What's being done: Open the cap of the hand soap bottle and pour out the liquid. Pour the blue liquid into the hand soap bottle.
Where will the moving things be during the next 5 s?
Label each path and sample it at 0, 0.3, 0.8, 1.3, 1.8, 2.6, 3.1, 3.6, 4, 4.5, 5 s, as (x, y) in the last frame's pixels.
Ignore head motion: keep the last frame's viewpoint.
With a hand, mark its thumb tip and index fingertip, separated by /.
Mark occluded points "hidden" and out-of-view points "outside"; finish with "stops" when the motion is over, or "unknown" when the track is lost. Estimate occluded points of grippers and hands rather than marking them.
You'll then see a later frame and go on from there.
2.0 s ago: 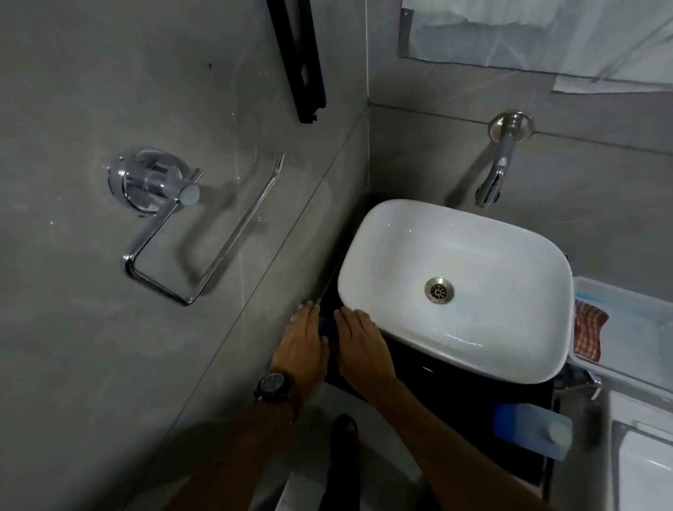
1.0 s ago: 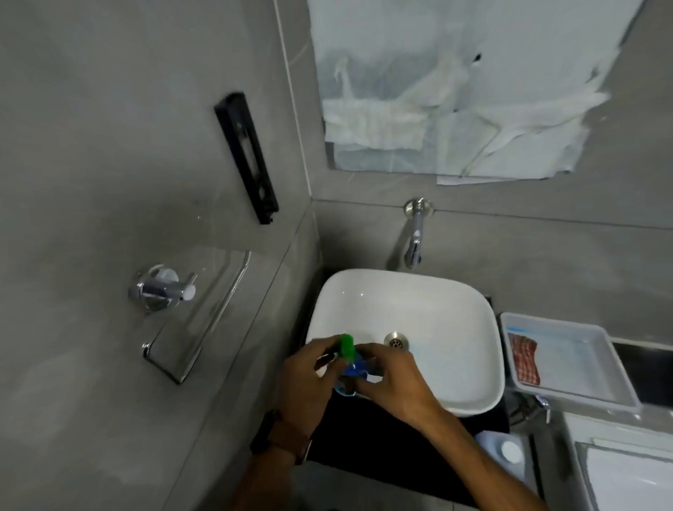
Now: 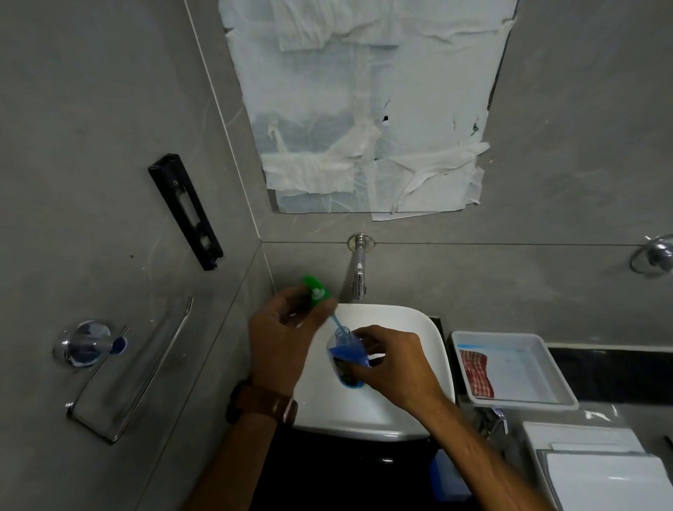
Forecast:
small Dettol hand soap bottle: (349, 359) (359, 366) (359, 419) (336, 456) (290, 471) (278, 462) stops
green pump cap with tube: (320, 293) (253, 298) (280, 461) (287, 449) (293, 438) stops
square bottle of blue refill liquid: (449, 477) (449, 477) (449, 477) (449, 477) (449, 477) (449, 477) (457, 472) (469, 456) (484, 338) (479, 264) (453, 275)
white screw cap: (464, 465) (464, 465) (464, 465) (464, 465) (464, 465) (464, 465) (463, 466) (471, 444) (489, 292) (494, 190) (457, 189)
left hand: (330, 306)/(318, 290) (262, 297)/(249, 291) (289, 455)/(289, 462) (298, 439)/(294, 453) (266, 471)/(270, 472) outside (430, 477)/(431, 463) (440, 453)/(449, 437) (483, 302)/(492, 278) (479, 203)/(499, 170) (485, 202)/(458, 169)
right hand: (347, 360)/(354, 330) (356, 376)/(360, 353) (359, 437)/(361, 408) (335, 478)/(338, 447) (290, 489)/(289, 458) outside/(349, 487) outside/(472, 468) (461, 487)/(468, 441) (478, 361)/(485, 315) (466, 289)/(487, 234) (445, 301)/(461, 243)

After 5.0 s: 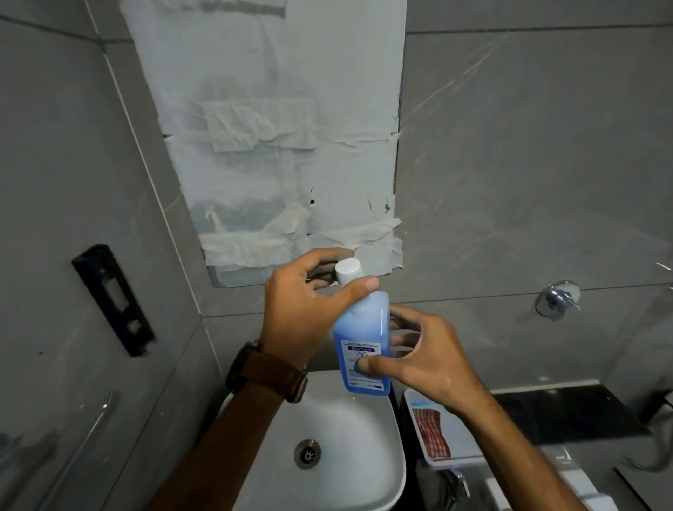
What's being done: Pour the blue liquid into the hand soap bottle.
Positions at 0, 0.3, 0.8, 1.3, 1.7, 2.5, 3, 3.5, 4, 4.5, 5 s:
small Dettol hand soap bottle: outside outside outside outside outside outside (290, 474) (323, 408) (326, 399) stops
square bottle of blue refill liquid: (363, 341) (373, 379) outside outside outside outside (373, 431) (370, 344) (376, 333) (380, 327) (383, 327)
white screw cap: (349, 271) (317, 343) outside outside outside stops
left hand: (372, 280)/(351, 253) (337, 360)/(319, 336) outside outside outside outside (296, 489)/(287, 446) (328, 418)/(319, 375) (333, 411)/(323, 367) stops
right hand: (361, 366)/(372, 310) (375, 414)/(382, 360) outside/(402, 505) outside outside outside (381, 475)/(381, 414) (388, 374)/(375, 321) (391, 356)/(384, 311) (395, 352)/(389, 305) (398, 352)/(390, 306)

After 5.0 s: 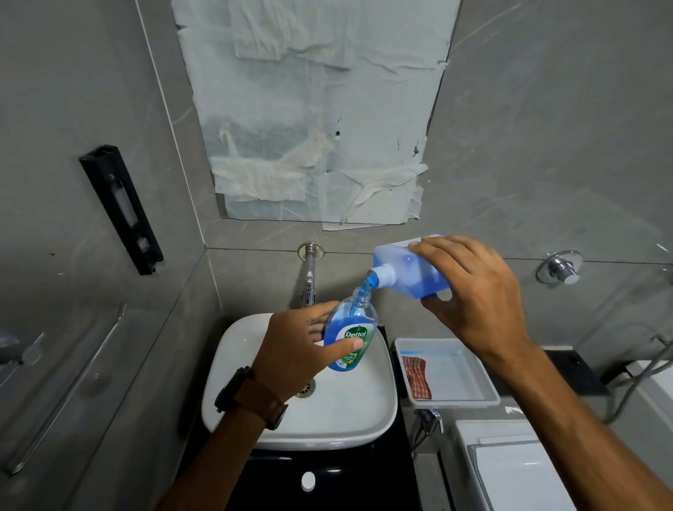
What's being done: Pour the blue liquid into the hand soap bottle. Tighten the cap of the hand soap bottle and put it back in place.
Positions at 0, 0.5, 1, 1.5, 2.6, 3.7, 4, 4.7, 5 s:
small Dettol hand soap bottle: (349, 333) (350, 335) (350, 336) (351, 336) (350, 333) (276, 466) (267, 488) stops
square bottle of blue refill liquid: (412, 268) (415, 264) (419, 263) (418, 262) (416, 262) (387, 465) (381, 470) stops
left hand: (359, 341)/(346, 302) (358, 345)/(345, 305) (359, 346)/(346, 307) (360, 345)/(347, 307) (361, 343)/(348, 305) (285, 482)/(273, 449) (275, 508)/(269, 472) (231, 495)/(232, 479) (234, 443)/(222, 464)
right hand: (422, 294)/(422, 247) (424, 290)/(426, 244) (428, 287)/(429, 243) (428, 286)/(428, 241) (427, 284)/(424, 241) (388, 501)/(396, 451) (386, 507)/(393, 461) outside/(310, 503) outside/(266, 467)

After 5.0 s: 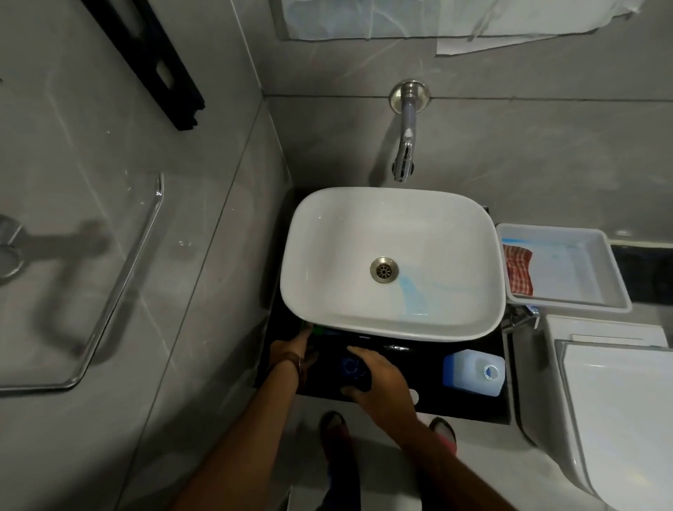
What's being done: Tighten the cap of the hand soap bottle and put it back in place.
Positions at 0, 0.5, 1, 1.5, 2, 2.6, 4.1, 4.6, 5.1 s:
small Dettol hand soap bottle: (352, 368) (355, 369) (354, 369) (377, 356) (427, 312) (430, 309) (405, 294) (325, 330) (279, 349)
green pump cap with tube: (318, 330) (323, 332) (309, 329) (284, 324) (366, 287) (420, 278) (410, 264) (315, 309) (266, 348)
left hand: (316, 322)/(305, 335) (326, 325)/(308, 339) (327, 325)/(312, 338) (292, 329)/(287, 322) (383, 306)/(365, 283) (425, 300)/(409, 257) (417, 288)/(402, 245) (317, 338)/(292, 301) (266, 372)/(264, 358)
right hand: (342, 394)/(349, 349) (352, 383)/(353, 353) (353, 383)/(354, 354) (365, 378)/(370, 344) (415, 330)/(424, 297) (412, 326)/(426, 283) (389, 301)/(402, 262) (320, 345)/(320, 305) (270, 362)/(269, 337)

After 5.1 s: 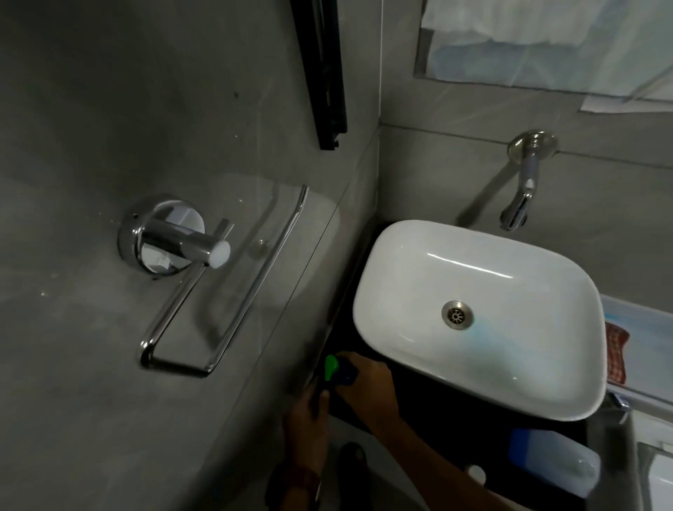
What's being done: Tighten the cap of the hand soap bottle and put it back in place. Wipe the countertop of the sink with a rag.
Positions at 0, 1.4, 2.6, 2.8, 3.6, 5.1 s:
small Dettol hand soap bottle: (343, 372) (321, 367) stops
square bottle of blue refill liquid: (554, 459) (554, 459) outside outside outside (539, 457)
white screw cap: (476, 474) (482, 477) outside outside outside (550, 456)
left hand: (326, 392)/(325, 377) (493, 496)/(485, 453) outside outside outside (522, 481)/(534, 432)
right hand: (331, 383)/(333, 357) (572, 510)/(601, 463) outside outside outside (532, 491)/(566, 445)

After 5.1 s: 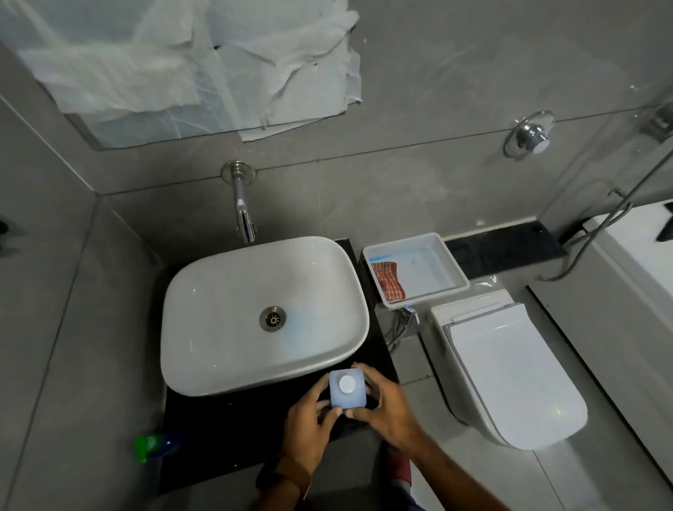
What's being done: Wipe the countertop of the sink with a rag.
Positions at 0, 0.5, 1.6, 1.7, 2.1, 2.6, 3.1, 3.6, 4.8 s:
square bottle of blue refill liquid: (347, 389) (347, 392) (448, 241) (445, 239) (432, 244) stops
white screw cap: (347, 384) (348, 388) (456, 226) (453, 224) (439, 230) (439, 228) (439, 228) (439, 228) hidden
red checkered rag: (389, 281) (389, 281) (389, 281) (389, 281) (389, 281) (389, 281) (384, 274) (390, 272) (287, 400)
left hand: (338, 415)/(331, 375) (336, 424)/(330, 384) (451, 243)/(447, 241) (447, 242)/(444, 240) (435, 245)/(433, 240) (413, 256)/(407, 248) (390, 296)/(375, 282) (397, 295)/(383, 272) (230, 459)/(217, 439)
right hand: (348, 417)/(356, 368) (349, 423)/(359, 377) (458, 251)/(459, 237) (456, 246)/(456, 233) (442, 250)/(443, 243) (436, 260)/(436, 255) (381, 288)/(385, 271) (396, 279)/(394, 273) (278, 440)/(270, 406)

